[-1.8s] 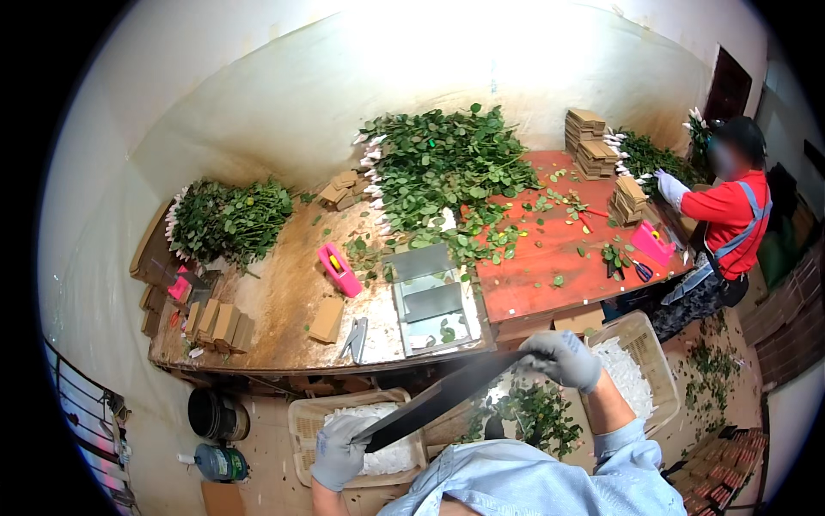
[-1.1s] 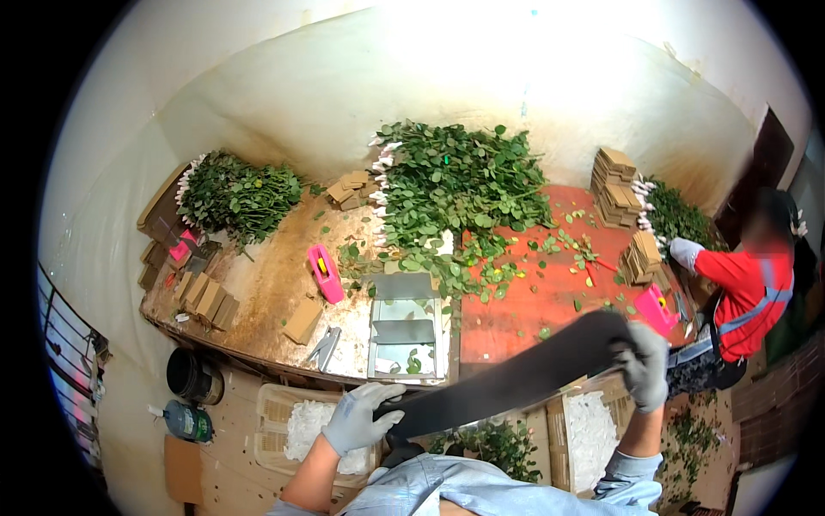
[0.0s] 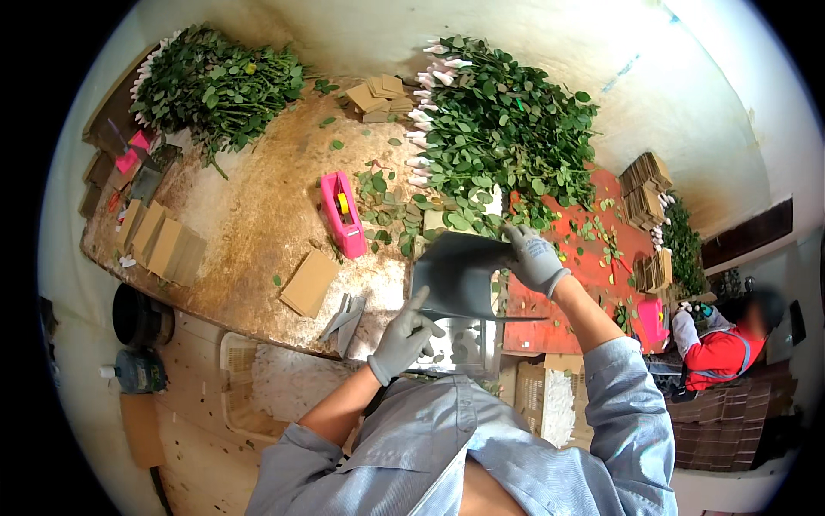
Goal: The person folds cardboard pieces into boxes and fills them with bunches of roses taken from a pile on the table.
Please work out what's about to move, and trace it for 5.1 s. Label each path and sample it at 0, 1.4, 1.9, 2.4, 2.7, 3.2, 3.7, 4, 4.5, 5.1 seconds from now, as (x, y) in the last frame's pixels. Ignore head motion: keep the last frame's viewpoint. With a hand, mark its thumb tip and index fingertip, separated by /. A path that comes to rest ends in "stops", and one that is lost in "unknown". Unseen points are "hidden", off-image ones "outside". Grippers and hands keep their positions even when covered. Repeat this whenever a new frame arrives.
dark gray corrugated sheet: (458, 277) hidden (449, 285) (447, 304) (446, 315) (448, 287) (452, 287) (446, 287) (447, 294) (442, 294)
small brown cardboard piece: (308, 283) (308, 283) (308, 283) (308, 283) (308, 283) (307, 273) (306, 262) (416, 282) (433, 301) (419, 304)
left hand: (429, 332)/(425, 292) (387, 278)/(390, 272) (452, 303)/(454, 297) (467, 338)/(470, 318) (464, 277)/(461, 265) (338, 253)/(322, 225) (305, 275)/(279, 249) (405, 289)/(409, 288) (406, 317)/(409, 311) (387, 329)/(407, 312)

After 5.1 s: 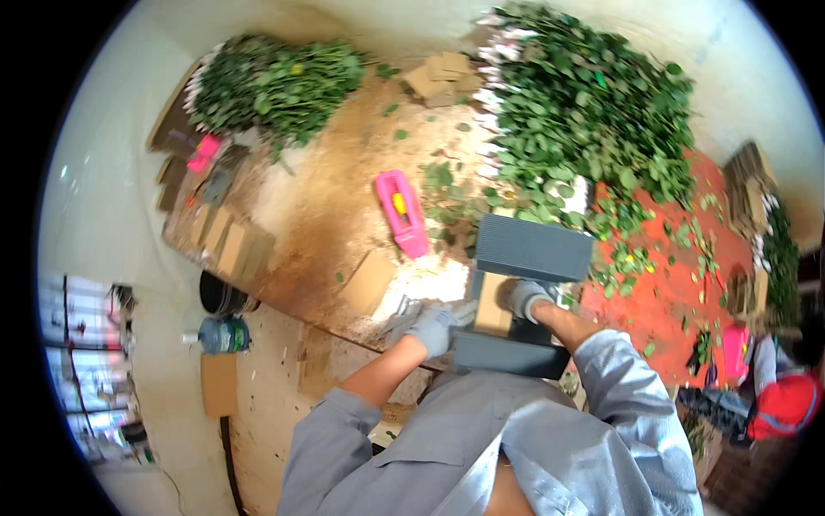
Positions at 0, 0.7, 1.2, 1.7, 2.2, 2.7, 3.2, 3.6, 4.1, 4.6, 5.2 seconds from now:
dark gray corrugated sheet: (521, 294) (550, 289) (561, 296) (559, 305) (546, 301) (548, 309) (536, 315) (537, 317) (559, 301) (574, 296) (567, 300)
small brown cardboard piece: (495, 303) (514, 294) (524, 301) (524, 309) (511, 311) (509, 316) (502, 322) (499, 323) (521, 313) (540, 311) (533, 311)
stack of brown cardboard pieces: (245, 253) (245, 253) (240, 249) (247, 236) (258, 234) (335, 162) (406, 120) (422, 119) (429, 111) stops
left hand: (451, 330)/(475, 315) (296, 290)/(293, 289) (269, 264)/(245, 270) (278, 252)/(254, 254) (285, 251)/(259, 260) (357, 193)/(325, 185) (417, 160)/(387, 139) (447, 160)/(414, 132) (309, 213)/(305, 212) (256, 252)/(230, 261) (264, 251)/(239, 260)
right hand: (507, 298)/(512, 297) (523, 291)/(534, 285) (533, 299)/(536, 292) (526, 302)/(532, 299) (519, 302)/(527, 301) (517, 307)/(523, 306) (511, 310)/(517, 306) (514, 313)/(521, 306) (526, 304)/(534, 303) (539, 303)/(550, 304) (534, 304)/(542, 304)

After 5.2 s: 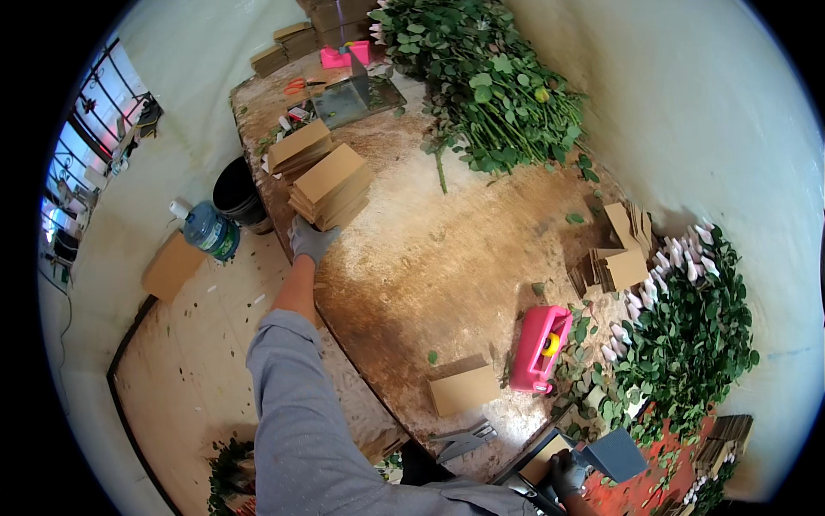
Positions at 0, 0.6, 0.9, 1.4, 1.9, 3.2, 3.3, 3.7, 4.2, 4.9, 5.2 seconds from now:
dark gray corrugated sheet: (580, 471) (575, 465) (573, 451) (573, 457) (579, 468) (576, 477) (575, 475) (571, 475) (562, 461) (558, 447) (551, 445)
small brown cardboard piece: (544, 459) (541, 453) (539, 444) (540, 450) (544, 461) (539, 467) (539, 464) (539, 458) (535, 448) (533, 435) (530, 436)
stack of brown cardboard pieces: (331, 187) (420, 270) (477, 327) (487, 350) stops
stack of brown cardboard pieces: (300, 148) (300, 148) (300, 148) (300, 148) (307, 161) (317, 162) (321, 164) (336, 201) (383, 302) (392, 306) (384, 301)
left hand: (338, 231)/(300, 211) (411, 304)/(386, 271) (451, 349)/(426, 311) (417, 356)/(411, 320) (310, 204)/(279, 187) (323, 205)/(286, 190) (328, 209)/(291, 192) (340, 250)/(304, 225) (384, 342)/(357, 309) (395, 350)/(356, 322) (387, 352)/(349, 319)
right hand: (554, 460)/(558, 462) (549, 453)/(556, 453) (548, 447)/(554, 448) (550, 452)/(557, 451) (551, 461)/(556, 462) (551, 469)/(558, 465) (552, 466)/(557, 465) (547, 465)/(552, 463) (546, 449)/(551, 451) (545, 441)/(546, 440) (538, 439)/(540, 437)

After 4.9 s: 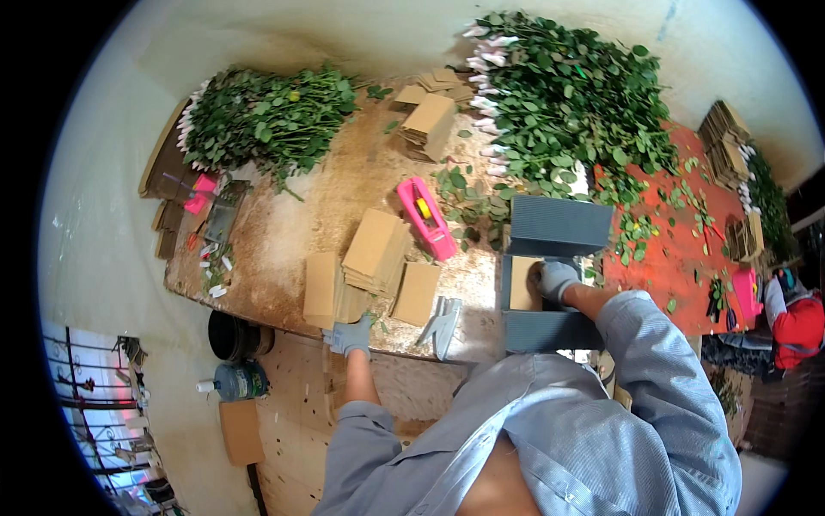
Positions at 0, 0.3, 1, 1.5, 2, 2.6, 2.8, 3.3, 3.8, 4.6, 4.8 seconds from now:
dark gray corrugated sheet: (554, 273) (546, 276) (528, 281) (535, 283) (532, 285) (546, 277) (535, 278) (532, 288) (535, 295) (542, 311) (541, 320)
small brown cardboard piece: (523, 283) (519, 286) (511, 285) (515, 286) (517, 286) (524, 285) (518, 296) (518, 293) (520, 299) (529, 310) (527, 315)
left hand: (368, 317)/(332, 324) (363, 322)/(326, 325) (535, 323)/(537, 305) (516, 309)/(518, 302) (503, 318)/(506, 315) (513, 313)/(507, 314) (512, 312)/(510, 307) (511, 315)/(513, 307) (511, 317)/(513, 308) (522, 316)/(531, 289) (520, 321)/(527, 296)
right hand: (535, 278)/(541, 277) (527, 282)/(533, 279) (527, 282)/(526, 282) (527, 286)/(528, 288) (519, 295)/(520, 284) (535, 295)/(537, 284) (548, 258)/(545, 247) (593, 175)/(591, 173) (570, 160)/(567, 157) (541, 251)/(541, 255) (543, 254)/(543, 260)

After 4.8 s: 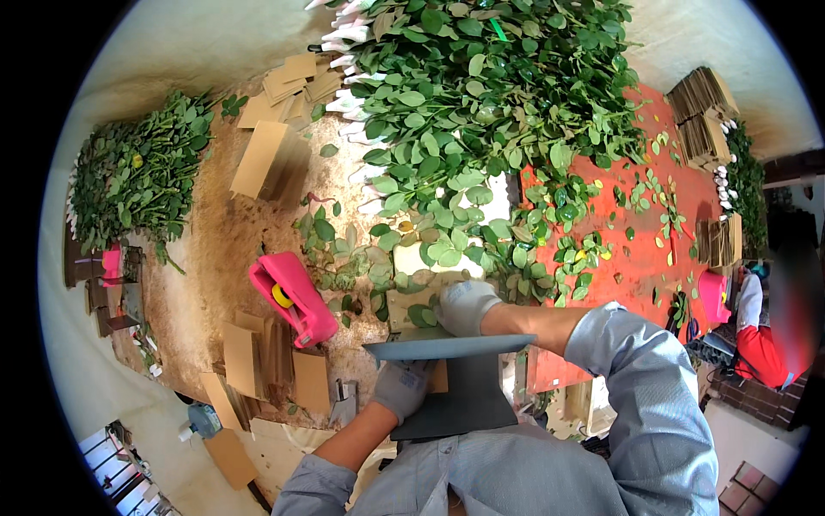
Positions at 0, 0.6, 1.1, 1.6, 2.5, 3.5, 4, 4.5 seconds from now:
left hand: (430, 384)/(436, 353) (432, 385)/(436, 358) (435, 386)/(439, 351) (435, 383)/(440, 349) (462, 400)/(440, 354) (462, 400)/(438, 348) (459, 398)/(437, 343) (453, 391)/(436, 337)
right hand: (446, 313)/(450, 311) (451, 315)/(453, 314) (437, 313)/(457, 311) (447, 309)/(450, 301) (455, 357)/(439, 319) (437, 296)/(439, 288) (447, 307)/(446, 300) (433, 297)/(436, 292)

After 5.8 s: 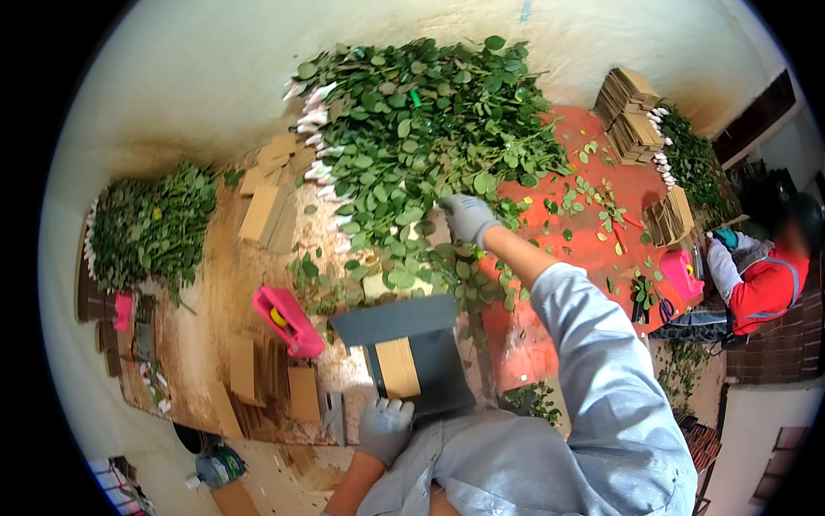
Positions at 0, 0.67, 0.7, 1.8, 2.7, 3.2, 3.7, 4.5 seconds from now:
pale pink rose with leafy stem: hidden hidden hidden (405, 168) (444, 236) (429, 218) (399, 212) (473, 361)
pale pink rose with leafy stem: hidden (412, 232) (411, 231) (371, 186) (418, 277) stops
right hand: (447, 214)/(443, 206) (427, 207)/(423, 203) (427, 207)/(423, 203) (411, 130)/(392, 113) (469, 237)/(454, 223) (445, 199)/(438, 190) (517, 171)/(503, 158) (432, 374)/(424, 364)

